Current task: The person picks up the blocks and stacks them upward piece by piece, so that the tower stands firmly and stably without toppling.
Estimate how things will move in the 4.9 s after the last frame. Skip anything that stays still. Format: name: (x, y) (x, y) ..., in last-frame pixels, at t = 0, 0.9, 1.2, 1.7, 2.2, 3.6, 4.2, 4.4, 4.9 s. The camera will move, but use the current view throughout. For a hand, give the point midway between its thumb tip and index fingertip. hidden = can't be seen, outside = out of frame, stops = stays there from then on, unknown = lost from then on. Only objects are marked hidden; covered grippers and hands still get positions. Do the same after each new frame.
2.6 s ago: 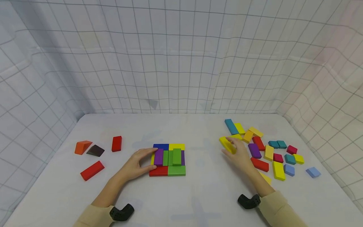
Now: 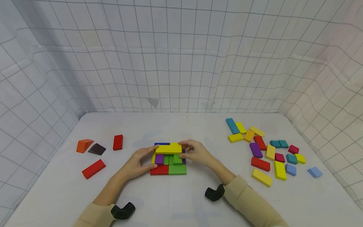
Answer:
long teal block: (233, 126) (233, 126) (233, 126) (233, 126) (233, 126) (227, 127) (226, 127) (225, 128) (199, 132)
right hand: (173, 151) (172, 154) (173, 151) (173, 149) (181, 139) (223, 130) (224, 131) (223, 131) (201, 135)

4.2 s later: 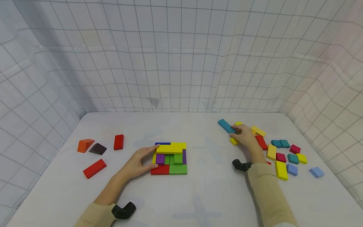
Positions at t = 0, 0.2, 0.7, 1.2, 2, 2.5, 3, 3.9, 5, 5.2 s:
long teal block: (227, 127) (225, 127) (199, 131) (173, 159) (169, 158) stops
right hand: (225, 131) (224, 130) (202, 135) (176, 159) (172, 156) (173, 154) (173, 154) (172, 154) (230, 141) (227, 141)

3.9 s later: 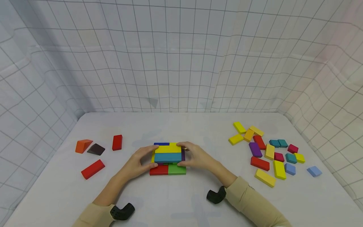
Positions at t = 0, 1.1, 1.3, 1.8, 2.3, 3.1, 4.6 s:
short yellow block: (236, 139) (236, 139) (232, 140) (225, 140) (175, 148) (165, 152) (164, 152)
short yellow block: (239, 127) (239, 127) (239, 127) (239, 127) (239, 127) (239, 127) (229, 133)
right hand: (171, 155) (229, 140) (226, 141) (218, 141) (171, 150) (161, 152) (223, 134)

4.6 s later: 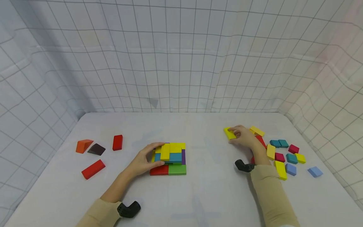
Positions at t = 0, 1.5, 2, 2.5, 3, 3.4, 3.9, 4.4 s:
short yellow block: (230, 133) (173, 151) stops
right hand: (223, 134) (167, 152) (168, 152) (167, 152) (170, 150) (220, 128) (240, 134) (235, 137)

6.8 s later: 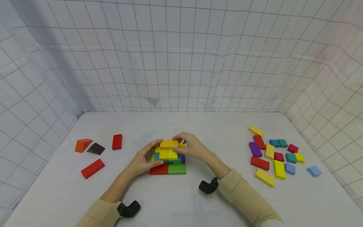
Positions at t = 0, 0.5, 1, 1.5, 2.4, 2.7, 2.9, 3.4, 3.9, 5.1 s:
pale yellow block: (265, 178) (265, 178) (264, 176) (265, 177) (184, 151) (173, 154) (171, 154) stops
right hand: (167, 145) (208, 144) (250, 171) (258, 178) (181, 153) (170, 154) (168, 155) (167, 154) (169, 149) (230, 144)

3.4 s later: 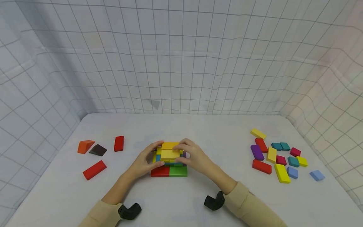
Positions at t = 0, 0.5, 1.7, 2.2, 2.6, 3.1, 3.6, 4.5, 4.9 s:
red rectangular block: (262, 166) (262, 166) (262, 166) (262, 166) (246, 157) (185, 142) (171, 144) stops
right hand: (168, 156) (171, 151) (232, 147) (259, 167) (243, 160) (185, 144) (169, 145) (171, 143) (225, 128)

